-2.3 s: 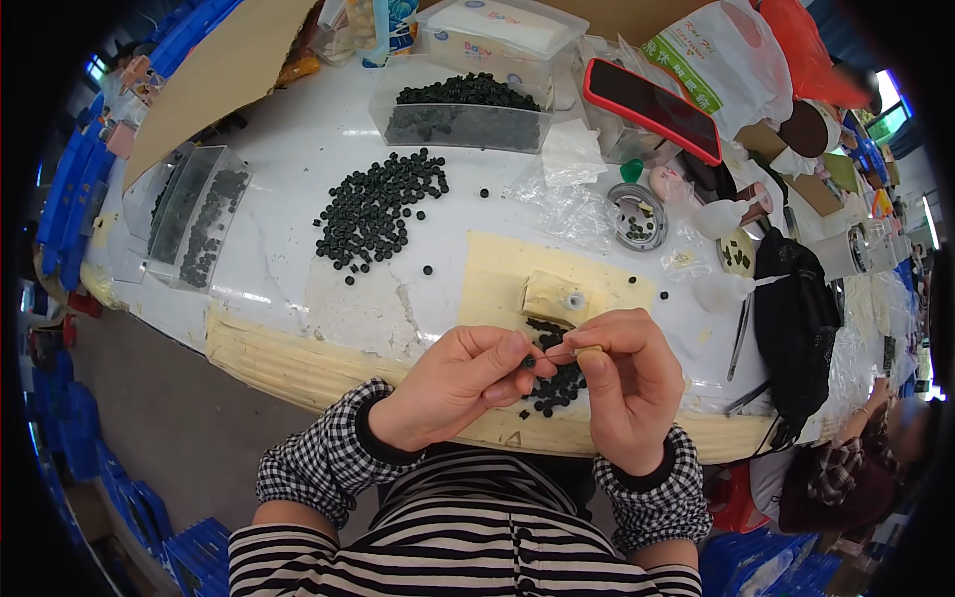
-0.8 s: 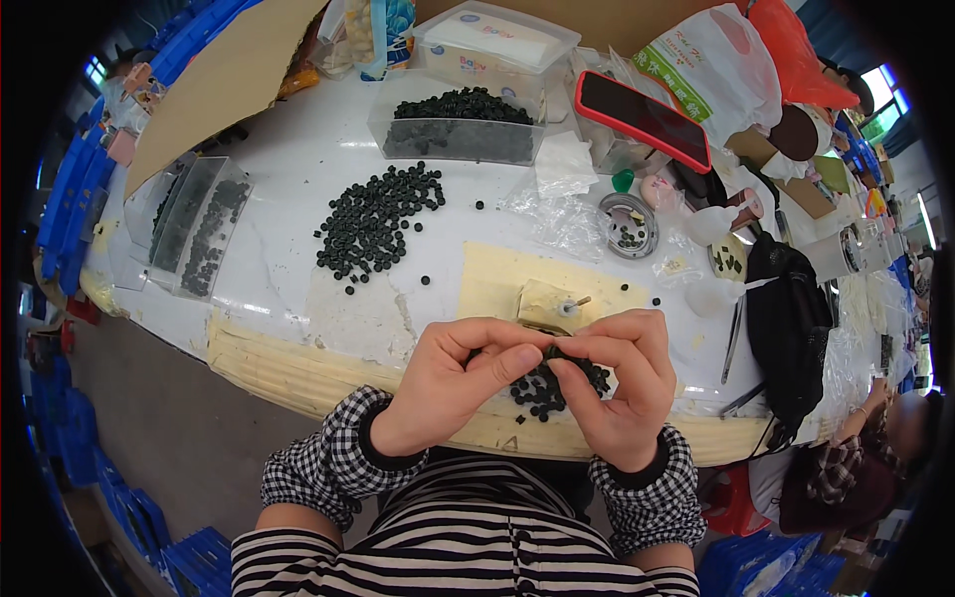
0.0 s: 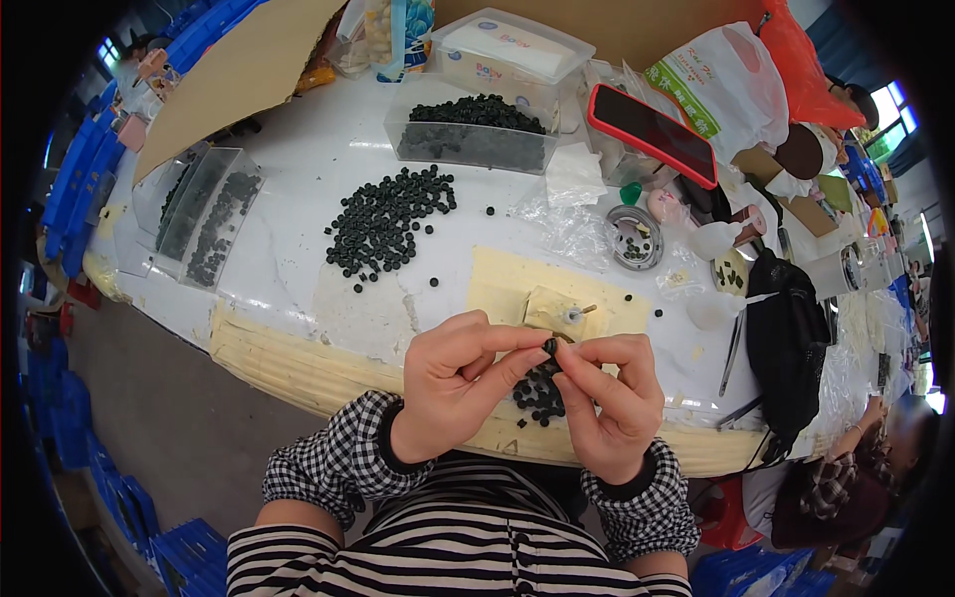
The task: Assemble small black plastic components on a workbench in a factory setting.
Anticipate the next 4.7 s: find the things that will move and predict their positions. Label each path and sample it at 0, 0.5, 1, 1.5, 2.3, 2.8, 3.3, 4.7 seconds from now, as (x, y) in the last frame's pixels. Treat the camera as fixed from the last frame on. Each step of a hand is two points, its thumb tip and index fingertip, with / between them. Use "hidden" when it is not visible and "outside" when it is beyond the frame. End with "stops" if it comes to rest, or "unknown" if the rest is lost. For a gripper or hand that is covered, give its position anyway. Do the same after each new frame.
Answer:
small black plastic cap: (551, 346) (549, 347) (550, 348) (550, 349) (550, 350) (548, 346) hidden (442, 294)
left hand: (533, 359)/(540, 331) (532, 359)/(542, 335) (532, 359)/(541, 335) (533, 361)/(544, 334) (534, 364)/(546, 334) (526, 357)/(538, 331) (445, 300)/(455, 282) (496, 327)/(538, 339)
right hand: (554, 377)/(556, 347) (550, 377)/(554, 349) (552, 379)/(554, 350) (554, 380)/(556, 350) (553, 378)/(555, 352) (556, 376)/(559, 346) (574, 367)/(579, 337) (613, 325)/(622, 309)

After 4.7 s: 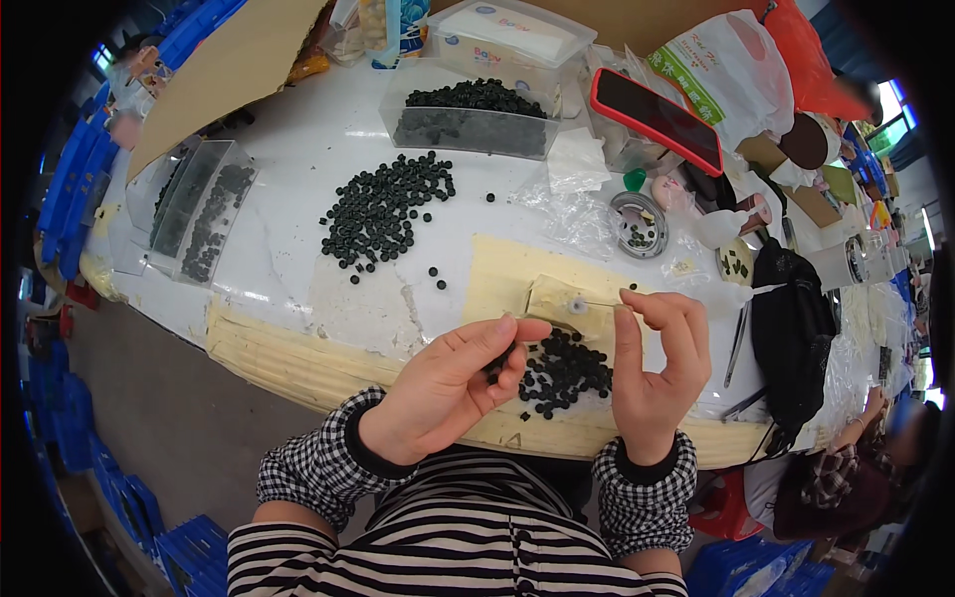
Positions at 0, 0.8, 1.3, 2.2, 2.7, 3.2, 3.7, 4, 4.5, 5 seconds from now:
needle applicator with tan handle: (600, 304) (610, 351) (603, 352) (589, 350) (590, 302) stops
small black plastic cap: hidden (537, 351) (534, 354) (536, 359) (535, 340) (550, 345) (566, 349) (562, 339) stops
left hand: (497, 318)/(541, 329) (512, 342)/(542, 334) (514, 334)/(546, 347) (519, 337)/(545, 354) (522, 321)/(546, 337) (538, 330)/(554, 336) (548, 350)/(562, 338) (542, 350)/(549, 323) stops
right hand: (618, 315)/(627, 299) (618, 351)/(618, 338) (600, 351)/(599, 338) (589, 348)/(588, 338) (596, 312)/(605, 290) (558, 355)/(568, 335) (566, 357)/(581, 339) (572, 359)/(581, 332) (562, 370)/(567, 337) (561, 371)/(563, 338)

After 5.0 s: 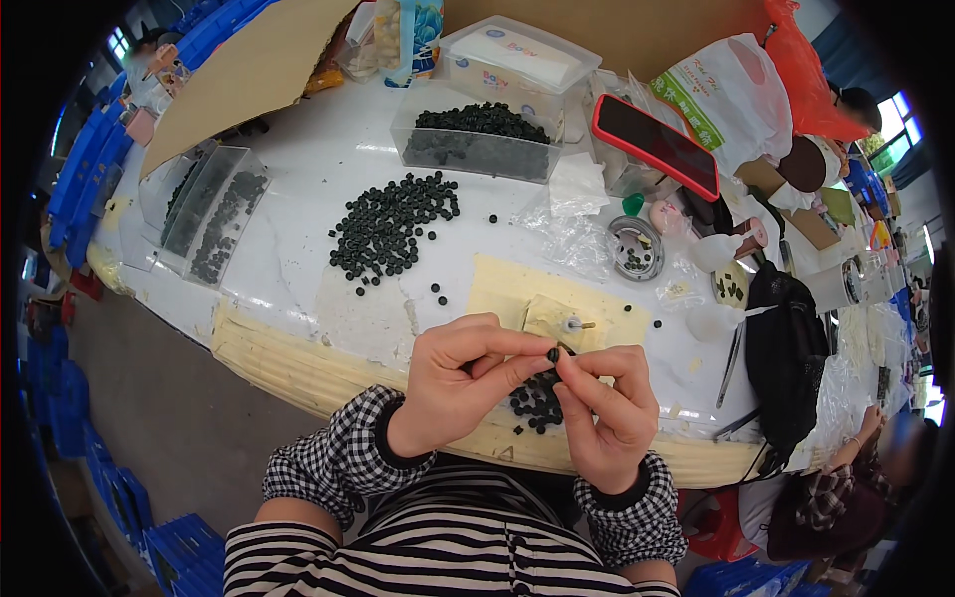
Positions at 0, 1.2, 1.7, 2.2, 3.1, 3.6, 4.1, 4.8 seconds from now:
needle applicator with tan handle: (586, 325) (586, 325) (586, 325) (588, 324) (592, 367) (607, 359) (599, 360) (610, 354)
small black plastic cap: (552, 354) hidden (451, 278) stops
left hand: (536, 368)/(546, 342) (445, 304)/(452, 281) (467, 301)/(501, 304) (493, 326)/(522, 332) (521, 346)/(553, 350) (527, 365)/(551, 344) (527, 361)/(551, 342) (526, 358)/(549, 337)
right hand: (555, 387)/(556, 355) (582, 371)/(588, 342) (609, 346)/(617, 317) (590, 336)/(599, 316) (606, 364)/(601, 351) (620, 361)/(615, 349) (607, 361)/(605, 349) (615, 354)/(616, 345)

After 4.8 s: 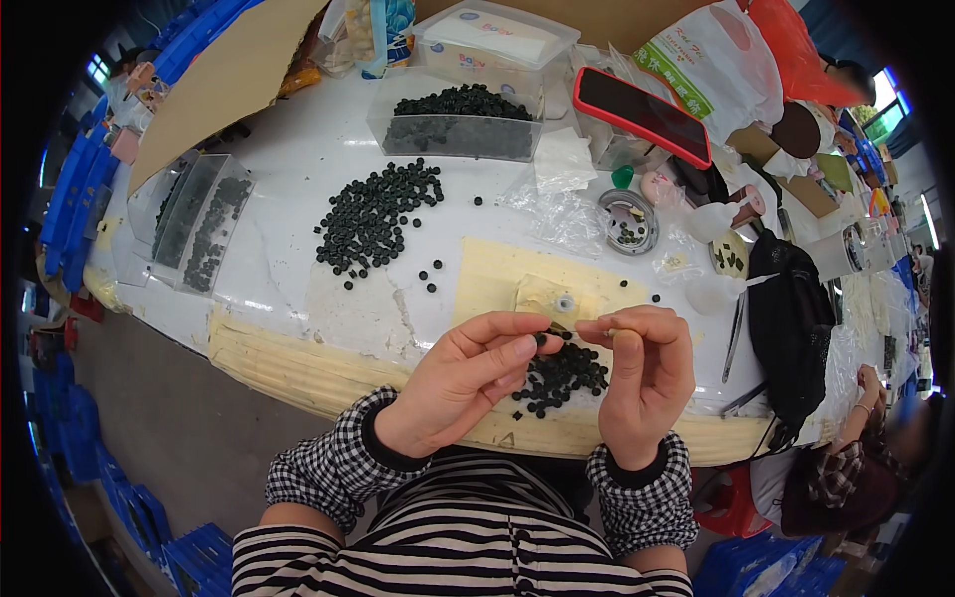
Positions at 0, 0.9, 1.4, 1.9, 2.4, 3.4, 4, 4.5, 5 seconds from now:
needle applicator with tan handle: (606, 331) (577, 307) stops
small black plastic cap: (539, 339) (539, 336) (539, 336) (538, 340) (541, 338) (539, 341) (538, 344) (540, 346) (497, 322)
left hand: (519, 341)/(542, 317) (528, 346)/(531, 315) (525, 351)/(531, 328) (521, 351)/(533, 331) stops
right hand: (611, 331)/(611, 322) (552, 365)/(551, 332) (548, 370)/(545, 334) stops

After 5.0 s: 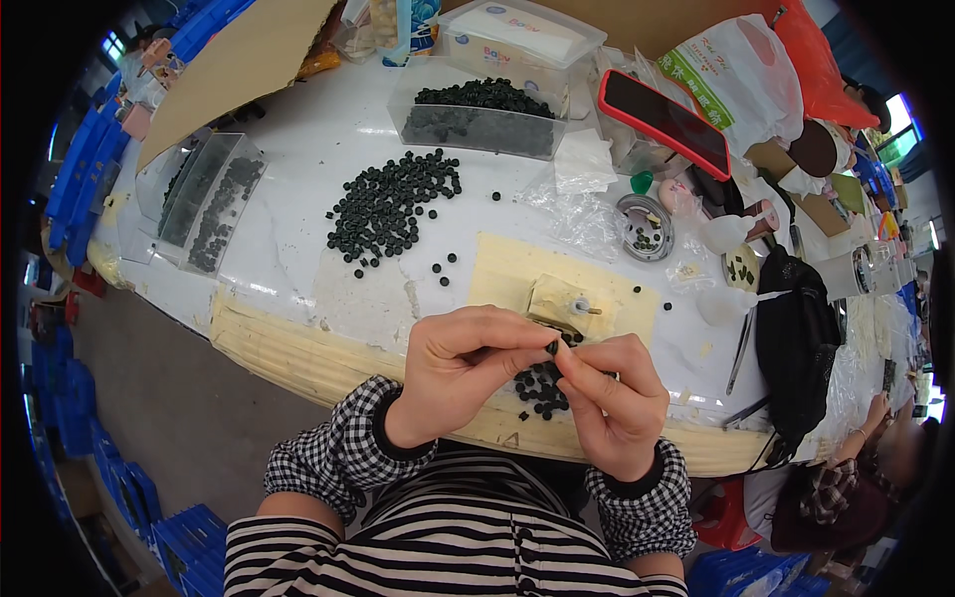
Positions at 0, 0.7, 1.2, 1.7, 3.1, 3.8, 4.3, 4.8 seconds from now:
needle applicator with tan handle: (592, 310) (592, 310) (592, 310) (592, 310) (612, 354) (598, 352) (601, 311) (590, 313)
small black plastic cap: (509, 321) (461, 291) stops

